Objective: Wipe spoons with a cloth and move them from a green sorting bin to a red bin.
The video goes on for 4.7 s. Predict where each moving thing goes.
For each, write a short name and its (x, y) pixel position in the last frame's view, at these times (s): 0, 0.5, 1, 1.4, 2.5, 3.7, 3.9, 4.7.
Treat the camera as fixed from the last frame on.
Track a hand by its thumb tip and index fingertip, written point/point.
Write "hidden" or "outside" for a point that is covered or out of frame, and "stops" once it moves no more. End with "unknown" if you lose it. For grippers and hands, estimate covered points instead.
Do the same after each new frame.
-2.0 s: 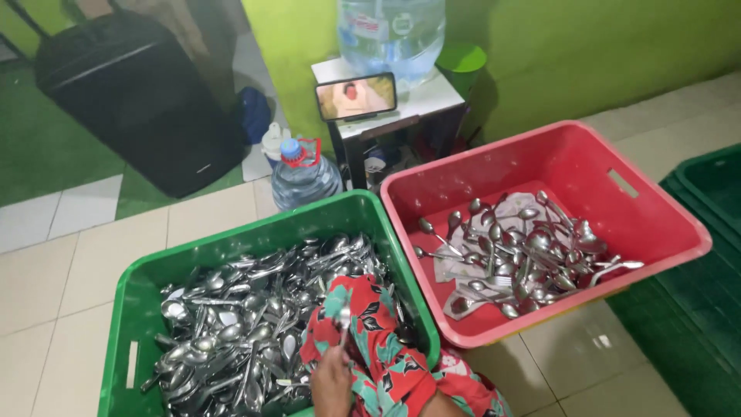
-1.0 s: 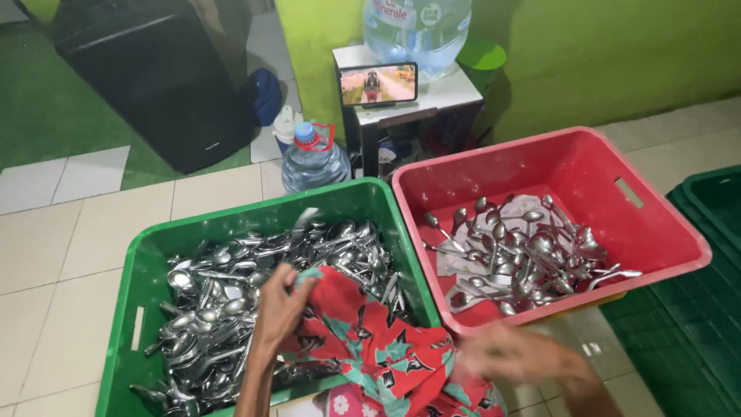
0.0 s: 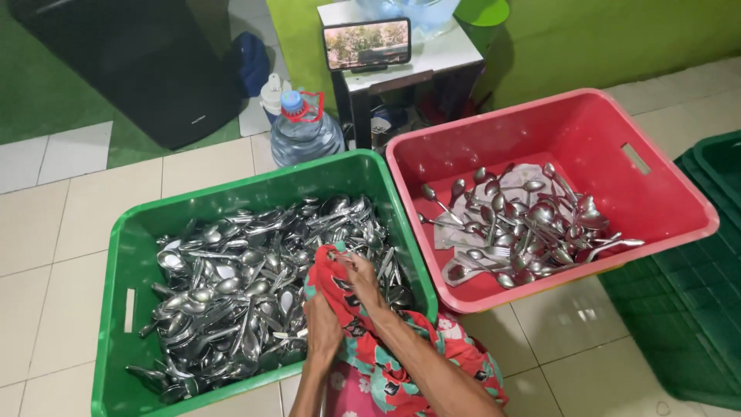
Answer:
red and teal floral cloth: (368, 338) (377, 323) (376, 331) (390, 335) (406, 355) (400, 346) stops
metal spoon: hidden hidden hidden hidden hidden (326, 275) (329, 284) (310, 279)
left hand: (338, 298)/(340, 304) (336, 308)/(345, 320) (309, 294)/(310, 308) (282, 248)/(300, 250) (347, 261)/(351, 247) (315, 283)/(326, 287) (321, 291)/(330, 294) (306, 294)/(313, 294)
right hand: (338, 263)/(333, 261) (358, 252)/(359, 237) (334, 265)/(329, 270) (316, 295)/(325, 308) (327, 323)/(339, 330) (343, 265)/(339, 255) (339, 260)/(338, 257) (329, 265)/(329, 257)

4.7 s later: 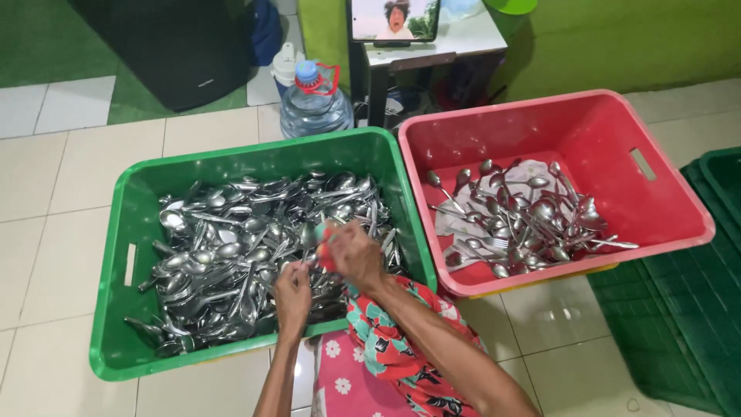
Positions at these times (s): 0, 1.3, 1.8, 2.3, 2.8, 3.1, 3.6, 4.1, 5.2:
red and teal floral cloth: (388, 327) (377, 315) (384, 315) (379, 313) (386, 327) (375, 307) (383, 316) (382, 316) (392, 313)
metal spoon: (308, 255) (276, 270) (314, 264) (309, 252) (314, 264) (312, 248) (325, 228) (289, 251) (266, 238)
left hand: (303, 269)/(309, 270) (290, 264)/(295, 273) (305, 269)/(320, 278) (301, 271)/(318, 274) (315, 273)/(322, 282) (305, 270)/(320, 282) (315, 265)/(312, 291) (282, 237)/(289, 240) (258, 232)/(276, 235)
right hand: (328, 242)/(329, 235) (347, 248)/(346, 250) (325, 241)/(322, 225) (347, 218)/(353, 212) (325, 248)/(326, 241) (352, 218)/(354, 228) (326, 247)/(331, 251) (304, 278)/(311, 281) (314, 286)/(310, 266)

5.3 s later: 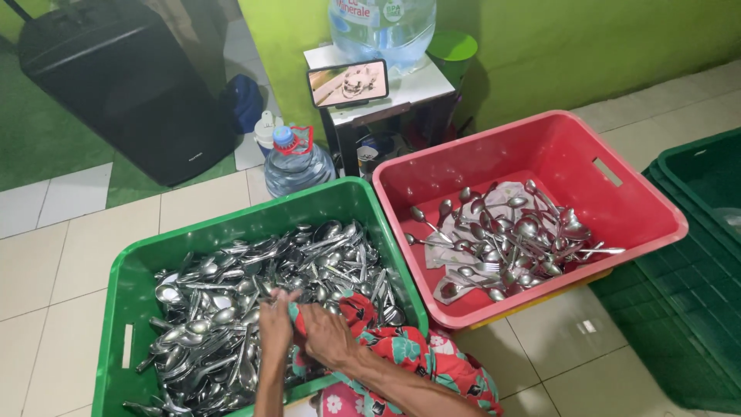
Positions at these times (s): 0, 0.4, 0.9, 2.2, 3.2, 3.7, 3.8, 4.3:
metal spoon: (284, 297) (208, 302) (297, 323) (288, 332) (306, 311) (310, 352) (310, 347) (274, 304)
left hand: (274, 294)/(280, 290) (217, 305)/(229, 293) (292, 331)/(295, 318) (296, 345)/(310, 356) (309, 330)/(321, 347) (290, 306)/(300, 303) (275, 303)/(289, 303) (275, 307)/(284, 296)
right hand: (312, 329)/(304, 306) (312, 338)/(303, 316) (309, 312)/(304, 291) (303, 322)/(297, 304) (304, 318)/(308, 320) (298, 335)/(308, 338) (297, 340)/(312, 339) (298, 327)/(303, 335)

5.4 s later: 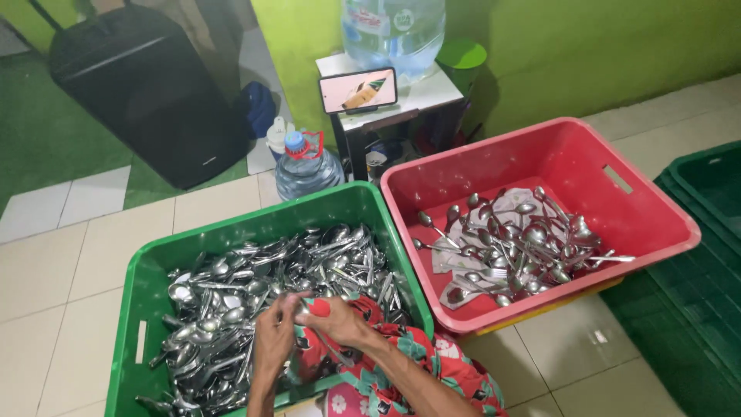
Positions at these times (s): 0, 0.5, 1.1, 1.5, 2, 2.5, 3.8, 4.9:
red and teal floral cloth: (391, 351) (397, 357) (394, 352) (383, 331) (391, 337) (401, 354) (393, 353) (386, 357)
metal spoon: (301, 313) (322, 250) hidden hidden hidden hidden hidden hidden
metal spoon: hidden hidden hidden hidden (269, 262) (265, 304) (299, 299) (321, 318)
left hand: (293, 297)/(305, 293) (270, 248)/(292, 240) (299, 278)/(301, 281) (310, 251)/(309, 249) (273, 255)/(269, 253) (272, 301)/(269, 301) (305, 306)/(310, 297) (314, 332)/(321, 331)
right hand: (302, 320)/(318, 326) (298, 338)/(314, 343) (309, 355)/(314, 340) (318, 341)/(318, 338) (309, 339)/(319, 329) (300, 313)/(288, 299) (309, 331)/(317, 338) (347, 280)/(344, 268)

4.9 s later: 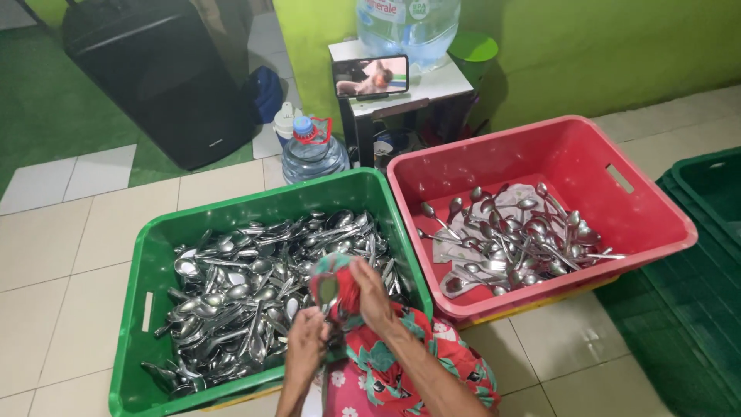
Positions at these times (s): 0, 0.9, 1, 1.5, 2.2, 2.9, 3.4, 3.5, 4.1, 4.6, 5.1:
metal spoon: (326, 301) (295, 293) (294, 321) (284, 295) (292, 298) (284, 305) (284, 310) (288, 310) (287, 318) (283, 305) (314, 303)
left hand: (319, 315)/(325, 314) (290, 279)/(295, 263) (276, 279)/(278, 258) (262, 275)/(279, 282) (283, 281)/(288, 266) (265, 286)/(282, 263) (252, 288)/(271, 273) (268, 285)/(277, 272) (268, 287)/(286, 277) (268, 279)/(282, 269) (297, 277)/(308, 257)
right hand: (354, 266)/(351, 254) (311, 325)/(320, 330) (321, 310)/(327, 315) (300, 338)/(288, 312) (308, 320)/(319, 324) (299, 327)/(281, 304) (308, 343)/(310, 310) (310, 337)/(310, 310) (325, 300)/(319, 299) (312, 344)/(303, 337) (338, 245)/(335, 233)

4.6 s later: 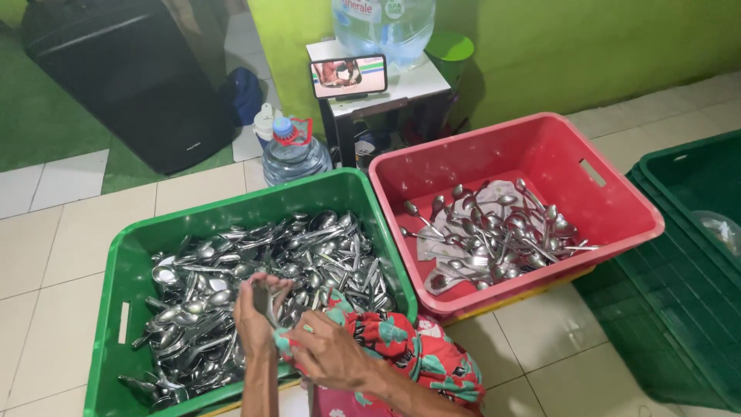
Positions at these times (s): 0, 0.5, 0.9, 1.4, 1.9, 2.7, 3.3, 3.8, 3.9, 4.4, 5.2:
red and teal floral cloth: (388, 344) (375, 336) (390, 342) (394, 342) (389, 344) (395, 344) (397, 346) (401, 344) (398, 345) (394, 353) (391, 329)
metal spoon: (267, 308) (300, 304) (292, 293) (281, 279) (265, 289) (277, 300) (300, 299) (290, 281) (272, 276) (409, 205) hidden
left hand: (252, 283)/(266, 272) (282, 280)/(292, 259) (295, 263)/(267, 249) (261, 266)/(277, 268) (267, 286)/(250, 265) (268, 293)/(263, 274) (294, 287)/(305, 274) (263, 268)/(286, 266) (247, 267)/(265, 264) (333, 232)/(338, 222) (304, 288)/(302, 282)
right hand: (298, 346)/(289, 340) (322, 245)/(319, 233) (297, 268)/(287, 249) (295, 299)/(309, 311) (307, 322)/(306, 323) (314, 291)/(303, 281) (311, 289)/(309, 269) (314, 303)/(313, 315) (316, 313)/(321, 328) (336, 306)/(329, 303) (332, 305)/(340, 288)

